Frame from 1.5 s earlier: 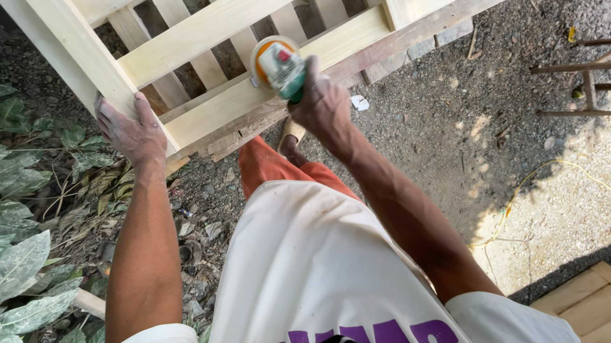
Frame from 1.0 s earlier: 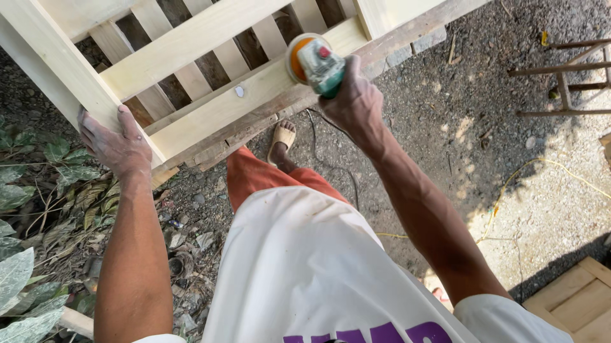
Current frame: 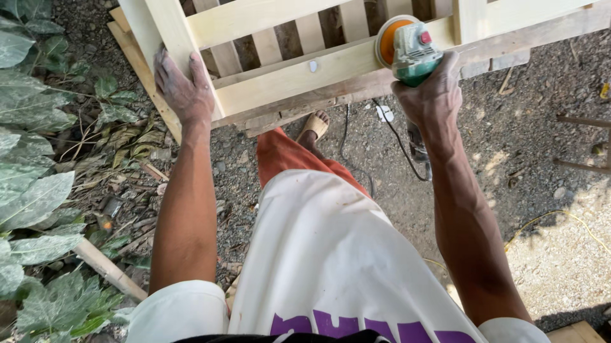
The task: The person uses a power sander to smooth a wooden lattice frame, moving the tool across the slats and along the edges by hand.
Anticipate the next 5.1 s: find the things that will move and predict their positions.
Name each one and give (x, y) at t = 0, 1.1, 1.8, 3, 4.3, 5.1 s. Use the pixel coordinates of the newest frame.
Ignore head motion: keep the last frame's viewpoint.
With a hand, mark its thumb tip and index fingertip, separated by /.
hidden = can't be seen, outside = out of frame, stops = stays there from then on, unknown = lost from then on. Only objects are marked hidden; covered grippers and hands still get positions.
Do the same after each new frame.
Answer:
green power sander with orange disc: (413, 54) (279, 85) (255, 99) (260, 101) (257, 94) (253, 67)
left hand: (193, 55)/(167, 48) (202, 75)/(184, 63) (205, 80)/(189, 66) (202, 78)/(186, 64) (179, 95)/(216, 84) (167, 99)/(216, 88)
right hand: (404, 82)/(440, 59) (278, 110)/(301, 87) (254, 125)/(278, 100) (261, 128)/(286, 104) (263, 124)/(271, 85) (268, 96)/(271, 62)

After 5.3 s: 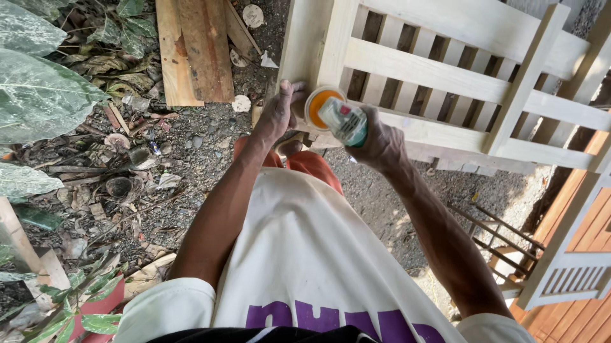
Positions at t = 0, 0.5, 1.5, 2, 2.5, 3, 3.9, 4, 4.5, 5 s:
green power sander with orange disc: (342, 119) (339, 94) (355, 51) outside outside outside (348, 13) (342, 36) (360, 158) (464, 225)
narrow wooden rail frame with three crosspieces: (517, 95) (517, 95) (517, 95) (517, 95) (517, 95) (517, 95) (517, 95) (517, 95) (517, 95) (587, 124)
left hand: (281, 85)/(299, 84) (274, 85)/(296, 83) (296, 100)/(297, 94) (312, 112)/(298, 83) (312, 126)/(298, 89) (316, 122)/(303, 93) (309, 118)/(297, 96) (309, 116)/(296, 97) (338, 112)/(321, 77) (434, 154)/(445, 117)
right hand: (348, 135)/(363, 110) (343, 113)/(360, 88) (357, 79)/(378, 50) outside (371, 12)/outside (365, 0)/outside (350, 48)/(371, 7) (349, 69)/(368, 31) (357, 182)/(381, 154) (444, 231)/(468, 232)

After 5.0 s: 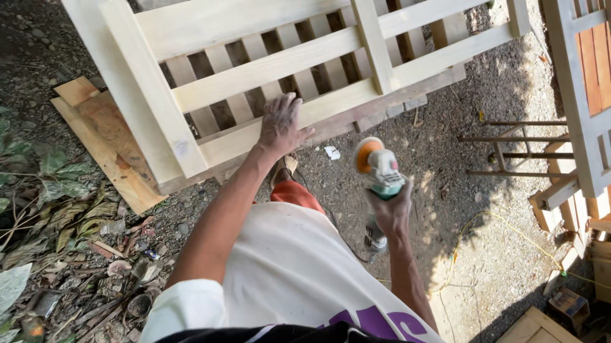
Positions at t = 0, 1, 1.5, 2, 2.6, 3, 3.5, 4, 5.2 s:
green power sander with orange disc: (384, 174) (415, 206) (313, 136) (284, 112) outside (281, 47) (376, 152) (467, 204) (436, 166)
narrow wooden rail frame with three crosspieces: (370, 33) (243, 48) (258, 52) (271, 57) (272, 68) (272, 64) (254, 74) (205, 41) (168, 10)
left hand: (314, 131)/(299, 97) (245, 130)/(242, 92) (221, 93)/(212, 111) (224, 91)/(216, 105) (223, 99)/(214, 111) (223, 96)/(215, 108) (301, 122)/(295, 103) (302, 117)/(299, 83) (258, 80)/(243, 95)
right hand: (367, 192)/(395, 178) (395, 217)/(424, 209) (316, 157)/(329, 127) (292, 134)/(303, 103) (284, 14)/outside (293, 71)/(298, 39) (358, 168)/(390, 150) (445, 207)/(472, 211) (420, 185)/(449, 168)

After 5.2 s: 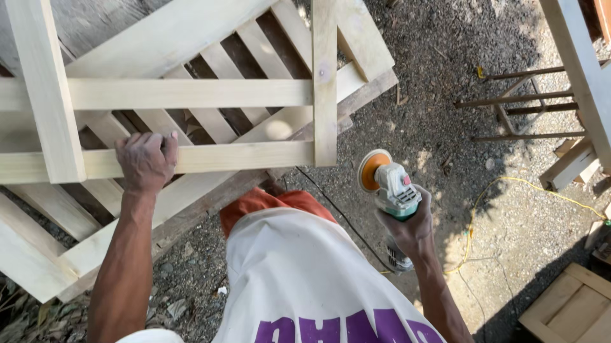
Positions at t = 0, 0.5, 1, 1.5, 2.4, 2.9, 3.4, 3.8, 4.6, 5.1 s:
green power sander with orange disc: (396, 191) (358, 170) (338, 138) (327, 143) (325, 89) outside (329, 8) (335, 59) (330, 104) (326, 132)
narrow wooden rail frame with three crosspieces: (50, 94) (26, 100) (43, 115) (42, 118) (42, 114) (45, 113) (37, 103) (40, 106) (36, 100) (25, 91)
left hand: (176, 138)/(166, 155) (187, 113)/(181, 128) (198, 125)/(173, 109) (195, 131)/(171, 115) (201, 132)/(179, 117) (203, 134)/(180, 118) (201, 130)/(178, 114) (199, 128)/(176, 112) (193, 125)/(171, 109) (189, 117)/(169, 101)
right hand: (380, 216)/(412, 190) (349, 194)/(372, 164) (340, 154)/(353, 128) (336, 159)/(343, 128) (332, 104)/(340, 78) (325, 24)/outside (334, 37)/outside (343, 79)/(354, 49) unknown

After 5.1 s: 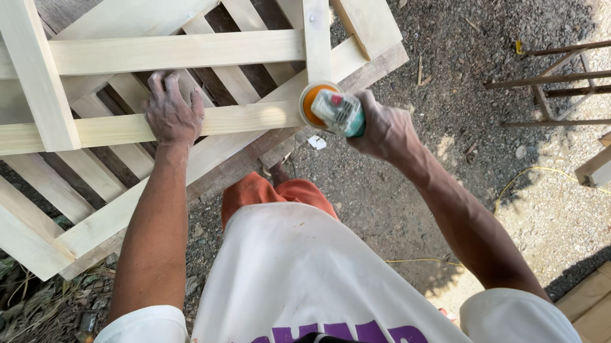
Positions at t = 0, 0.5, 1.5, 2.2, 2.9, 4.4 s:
green power sander with orange disc: (336, 111) (330, 66) (395, 133) (344, 274) (362, 303) (103, 242)
narrow wooden rail frame with three crosspieces: (31, 59) (36, 57) outside outside stops
left hand: (196, 93)/(176, 75) (199, 91)/(178, 74) (202, 61)/(179, 42) (290, 293)/(323, 287) (304, 326)/(327, 305) (131, 272)/(93, 271)
right hand: (348, 131)/(358, 102) (344, 84)/(354, 57) (376, 146)/(391, 126) (359, 255)/(357, 246) (360, 238)/(361, 225) (307, 263)/(311, 257)

